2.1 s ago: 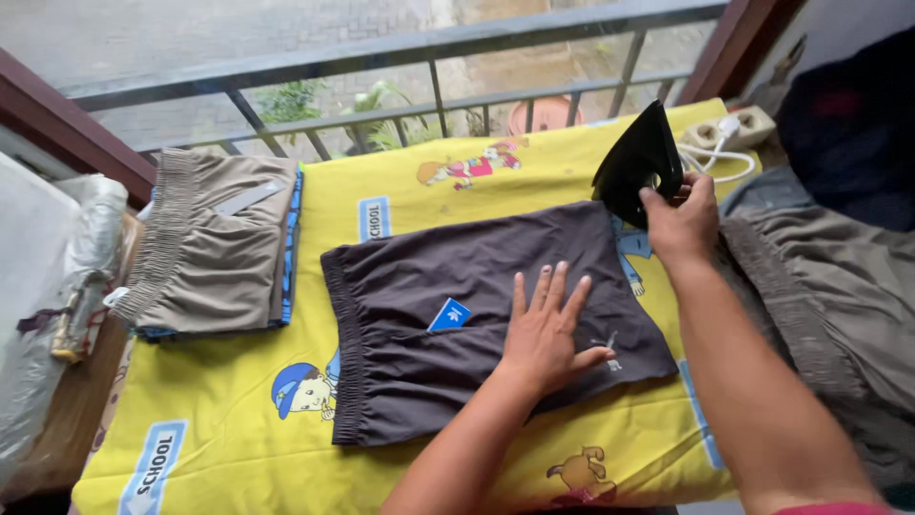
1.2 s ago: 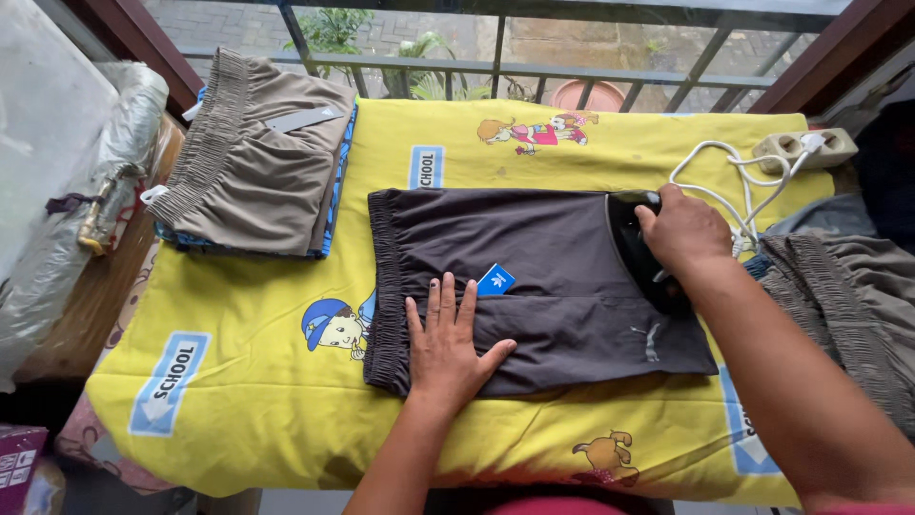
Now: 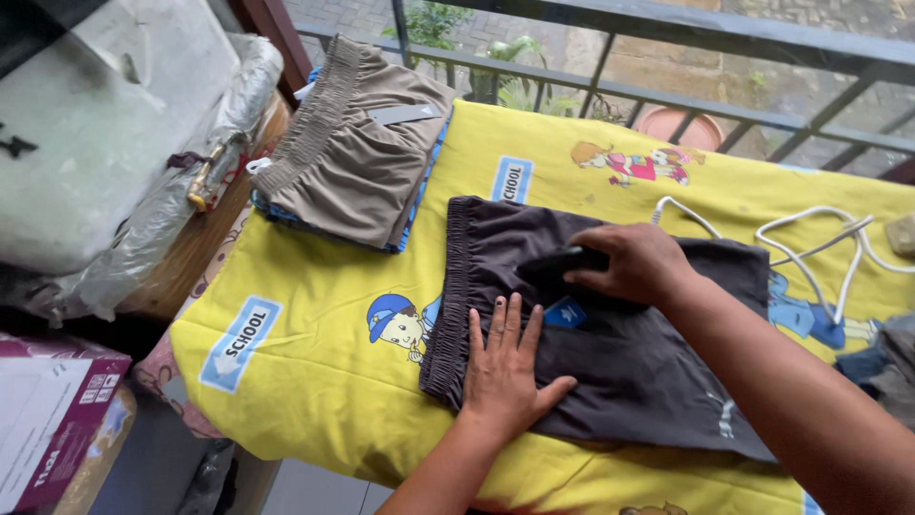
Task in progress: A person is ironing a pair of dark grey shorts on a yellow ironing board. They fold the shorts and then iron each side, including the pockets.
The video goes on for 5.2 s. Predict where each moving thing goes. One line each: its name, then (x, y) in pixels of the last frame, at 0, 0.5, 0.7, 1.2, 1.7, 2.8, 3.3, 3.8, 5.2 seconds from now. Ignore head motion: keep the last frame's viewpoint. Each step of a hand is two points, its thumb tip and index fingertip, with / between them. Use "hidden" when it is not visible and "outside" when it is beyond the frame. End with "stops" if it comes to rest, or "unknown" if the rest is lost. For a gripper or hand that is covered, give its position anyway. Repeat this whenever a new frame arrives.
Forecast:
dark grey shorts: (593, 332) (584, 332) (581, 326) (589, 325) (604, 329) (605, 329) (597, 333) (597, 333) (622, 337)
black clothes iron: (586, 278) (526, 260) (503, 244) (513, 242) (722, 274) (601, 379) (516, 367) (475, 383) (752, 293)
left hand: (575, 381)/(538, 305) (570, 380)/(526, 294) (568, 379)/(524, 296) (571, 378)/(517, 295) (568, 378)/(520, 299) (487, 364)/(455, 298) (401, 365)/(397, 289) (414, 352)/(405, 294) (595, 402)/(598, 360)
right hand: (571, 278)/(573, 245) (517, 264)/(515, 231) (485, 252)/(494, 224) (484, 233)/(502, 211) (701, 241)/(735, 244) (595, 377)/(612, 344) (500, 372)/(512, 341) (451, 388)/(473, 368) (746, 253)/(780, 263)

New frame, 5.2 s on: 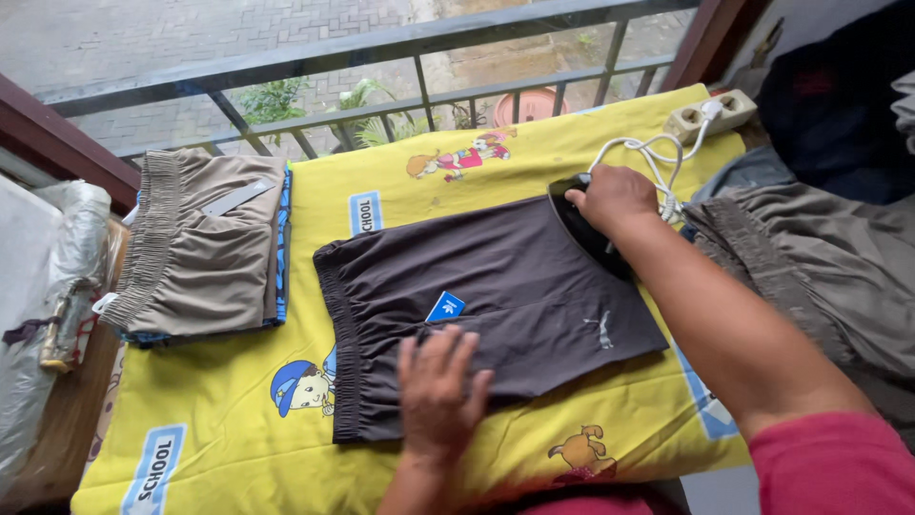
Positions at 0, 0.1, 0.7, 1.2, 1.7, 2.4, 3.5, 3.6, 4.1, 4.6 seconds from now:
black clothes iron: (589, 223) (591, 229) (661, 285) (606, 316) (585, 304) (519, 327) (479, 388) (522, 379) (586, 269) (590, 245)
left hand: (489, 372)/(474, 336) (560, 383)/(547, 352) (540, 295)/(543, 289) (574, 417)/(559, 344) (501, 374)/(473, 326) (428, 387)/(390, 341) (458, 367)/(452, 320) (506, 380)/(486, 321) (565, 413)/(539, 340) (468, 243)/(441, 214)
right hand: (568, 194)/(598, 190) (569, 197)/(600, 190) (652, 243)/(687, 246) (578, 294)/(611, 287) (568, 298)/(586, 279) (502, 341)/(518, 310) (436, 372)/(441, 364) (496, 366)/(506, 360) (553, 237)/(590, 229) (564, 211)/(594, 206)

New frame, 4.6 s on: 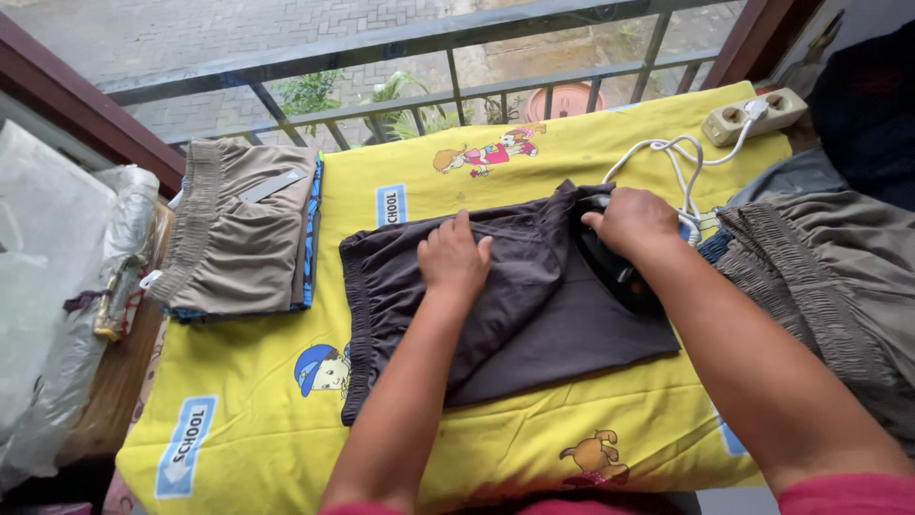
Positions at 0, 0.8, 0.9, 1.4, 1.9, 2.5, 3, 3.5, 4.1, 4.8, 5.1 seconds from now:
dark grey shorts: (503, 298) (521, 314) (506, 312) (504, 318) (504, 313) (499, 312) (500, 314) (505, 314) (505, 311) (502, 306) (499, 305)
black clothes iron: (612, 250) (593, 264) (594, 258) (585, 235) (537, 250) (427, 229) (407, 231) (582, 209) (606, 237) (636, 190) (636, 190)
left hand: (488, 243)/(463, 213) (544, 291)/(529, 278) (490, 276)/(463, 246) (487, 283)/(458, 248) (486, 283)/(449, 247) (481, 288)/(419, 250) (470, 285)/(416, 251) (473, 283)/(434, 254) (472, 284)/(433, 253) (385, 284)/(383, 261) (397, 282)/(388, 256)
right hand: (586, 214)/(619, 210) (563, 241)/(588, 235) (563, 234)/(589, 229) (566, 208)/(592, 205) (528, 255)/(542, 238) (431, 242)/(446, 224) (398, 234)/(417, 219) (563, 191)/(593, 187) (587, 213)/(617, 208) (489, 428)/(462, 371) (574, 278)/(552, 269)

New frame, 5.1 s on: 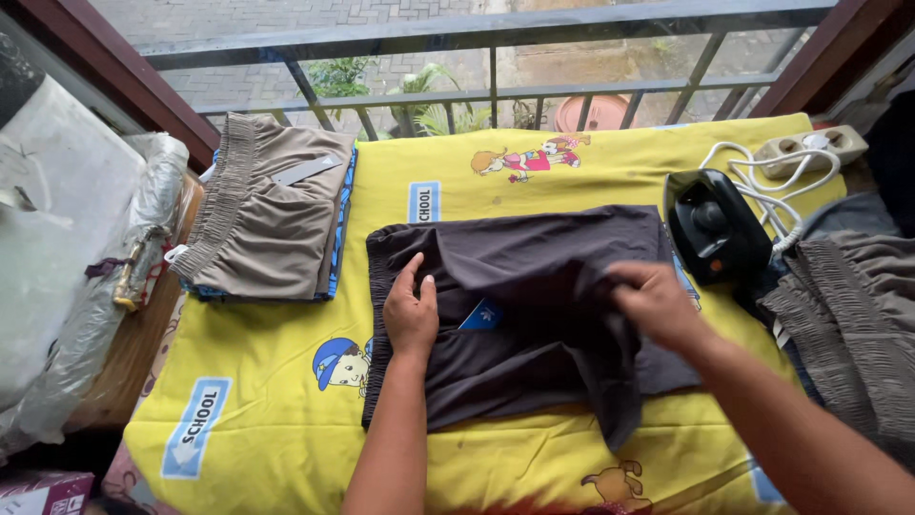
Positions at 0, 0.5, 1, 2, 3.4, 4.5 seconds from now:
dark grey shorts: (532, 315) (528, 310) (531, 309) (530, 305) (547, 237) (547, 345)
left hand: (427, 279)/(420, 251) (469, 295)/(443, 261) (438, 264)/(427, 234) (571, 351)/(564, 306) (403, 257)/(413, 257) (439, 279)/(401, 309)
right hand: (614, 296)/(592, 284) (552, 356)/(551, 304) (603, 258)/(598, 220) (631, 230)/(635, 223) (719, 243)/(682, 227) (654, 293)/(694, 299)

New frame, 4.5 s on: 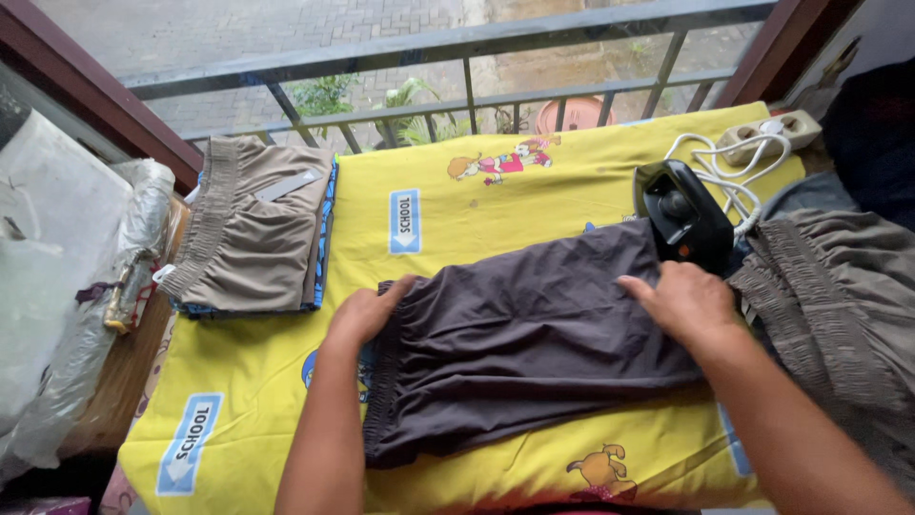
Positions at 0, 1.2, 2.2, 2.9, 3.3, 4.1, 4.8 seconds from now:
dark grey shorts: (526, 336) (523, 302) (512, 296) (506, 308) (505, 302) (477, 312) (492, 303)
black clothes iron: (683, 215) (683, 215) (658, 213) (570, 280) (589, 249) (416, 277) (433, 373)
left hand: (416, 278)/(385, 311) (382, 365)/(346, 323) (547, 317)/(535, 264) (536, 356)/(491, 293) (535, 360)/(484, 291) (489, 369)/(411, 327) (288, 366)/(280, 324)
right hand: (626, 279)/(666, 284) (647, 310)/(669, 261) (653, 181)/(664, 147) (555, 254)/(547, 226) (566, 232)/(565, 208) (393, 275)/(397, 257) (403, 382)/(394, 357)

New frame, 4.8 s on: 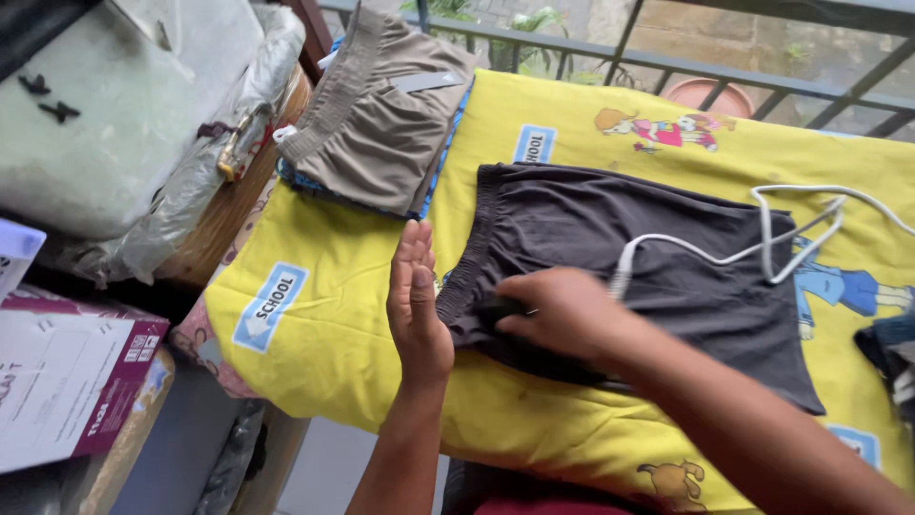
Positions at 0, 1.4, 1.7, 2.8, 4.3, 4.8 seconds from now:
dark grey shorts: (629, 279) (663, 290) (631, 291) (528, 279) (684, 294) (681, 299)
black clothes iron: (532, 326) (817, 240) (852, 243) (852, 243) (838, 234) (690, 248)
left hand: (419, 271)/(413, 225) (768, 424)/(793, 370) (756, 379)/(764, 377) (465, 333)/(419, 303) (655, 345)/(622, 268) (663, 359)/(613, 269)
right hand: (505, 326)/(499, 297) (840, 187)/(883, 188) (773, 237)/(763, 221) (484, 150)/(505, 130) (868, 198)/outside (683, 235)/(693, 206)

